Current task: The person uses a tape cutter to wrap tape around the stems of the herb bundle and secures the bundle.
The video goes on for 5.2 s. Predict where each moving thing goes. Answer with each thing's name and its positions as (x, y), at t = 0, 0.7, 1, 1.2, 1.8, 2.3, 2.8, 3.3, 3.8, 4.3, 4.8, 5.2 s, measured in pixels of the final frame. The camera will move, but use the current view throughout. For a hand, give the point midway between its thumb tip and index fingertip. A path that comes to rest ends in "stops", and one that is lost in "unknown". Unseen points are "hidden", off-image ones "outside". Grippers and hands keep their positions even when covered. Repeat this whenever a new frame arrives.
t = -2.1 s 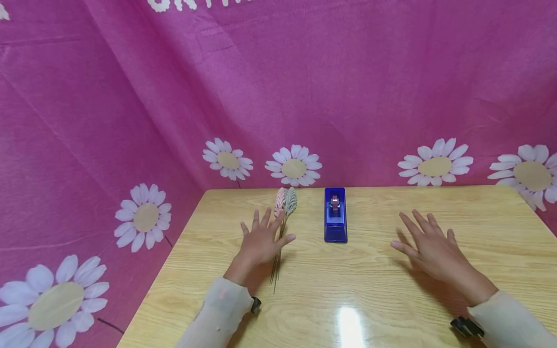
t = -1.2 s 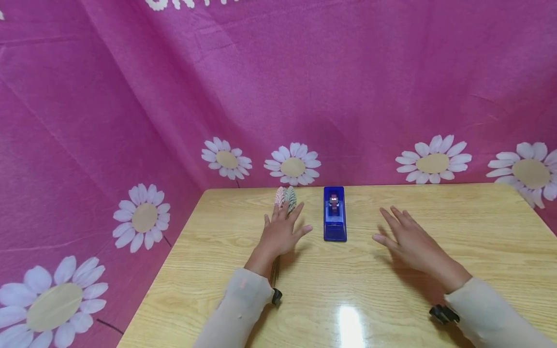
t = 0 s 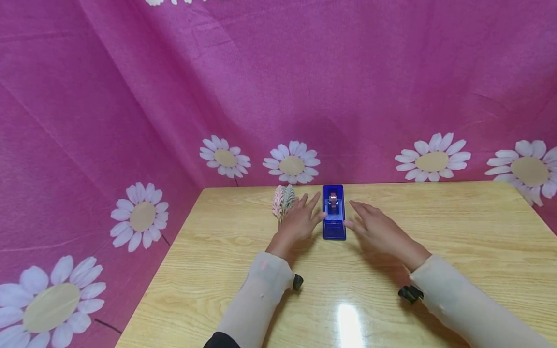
right hand: (348, 209) (339, 208) (338, 210) (337, 211) (335, 215) (331, 215) (332, 214) (332, 214) (331, 210) (332, 213) stops

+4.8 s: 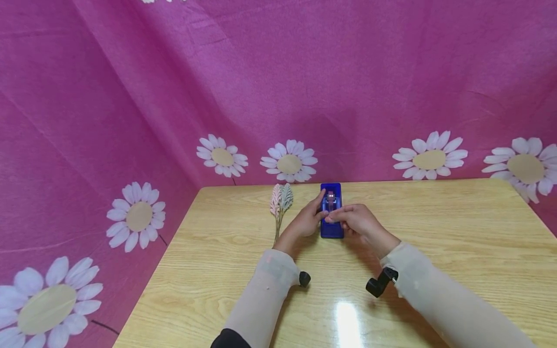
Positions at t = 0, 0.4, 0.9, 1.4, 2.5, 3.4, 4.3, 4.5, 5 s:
strip of clear tape: (331, 210) (331, 211) (331, 214) (331, 216) (332, 221) (332, 225) (332, 230) (332, 232) (332, 235)
right hand: (329, 215) (330, 216) (332, 217) (332, 218) (333, 227) (332, 233) (331, 241) (331, 244) (332, 249)

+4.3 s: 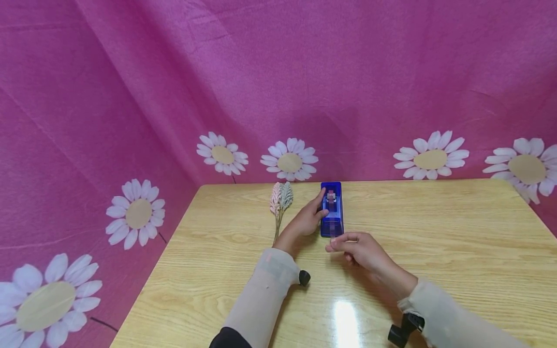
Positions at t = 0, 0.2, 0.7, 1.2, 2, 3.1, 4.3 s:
left hand: (328, 196) (328, 196) (328, 196) (328, 196) (323, 195) (287, 206) (280, 231)

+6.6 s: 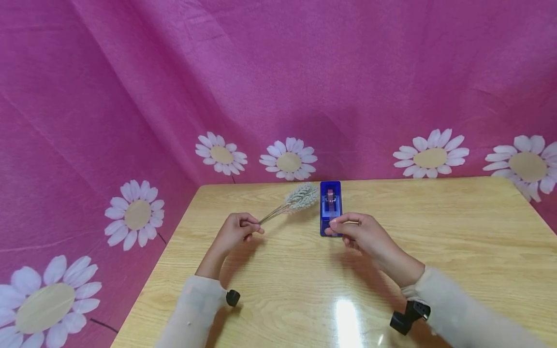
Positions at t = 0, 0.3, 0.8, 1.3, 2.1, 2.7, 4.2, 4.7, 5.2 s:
dried herb bundle with pink and green heads: (285, 207) (288, 209) (293, 212) (291, 213) (320, 221) (345, 221) (384, 230) stops
strip of clear tape: (332, 216) (332, 210) (333, 201) (333, 197) (331, 197) (329, 201) (332, 227) stops
left hand: (264, 223) (264, 224) (264, 224) (261, 224) (285, 224) (314, 223) (334, 231) stops
right hand: (332, 223) (334, 215) (334, 201) (337, 192) (333, 189) (326, 194) (334, 230) (339, 235) (338, 235)

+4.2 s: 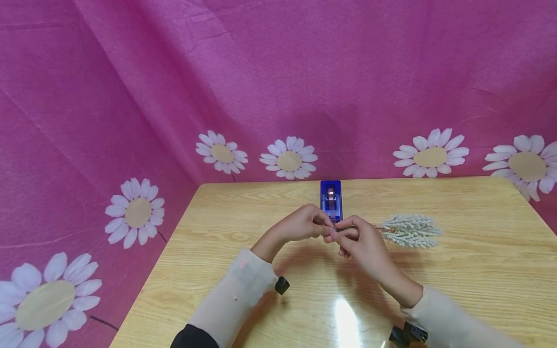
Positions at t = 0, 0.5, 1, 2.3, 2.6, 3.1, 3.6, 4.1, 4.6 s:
dried herb bundle with pink and green heads: (384, 229) (381, 228) (381, 230) (385, 248) (386, 249) (411, 232) (385, 242) (387, 246) (390, 247)

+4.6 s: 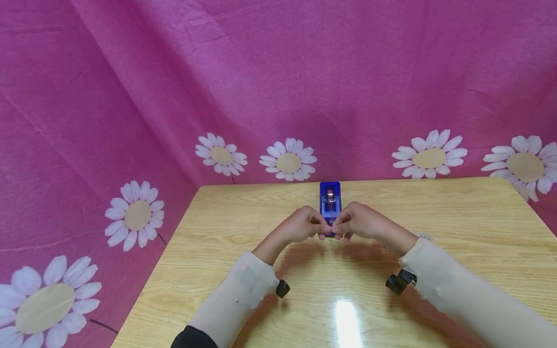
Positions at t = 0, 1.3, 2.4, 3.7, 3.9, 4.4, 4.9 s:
dried herb bundle with pink and green heads: (389, 247) (394, 219) (384, 241) (413, 228) (414, 228) (410, 233) (399, 225)

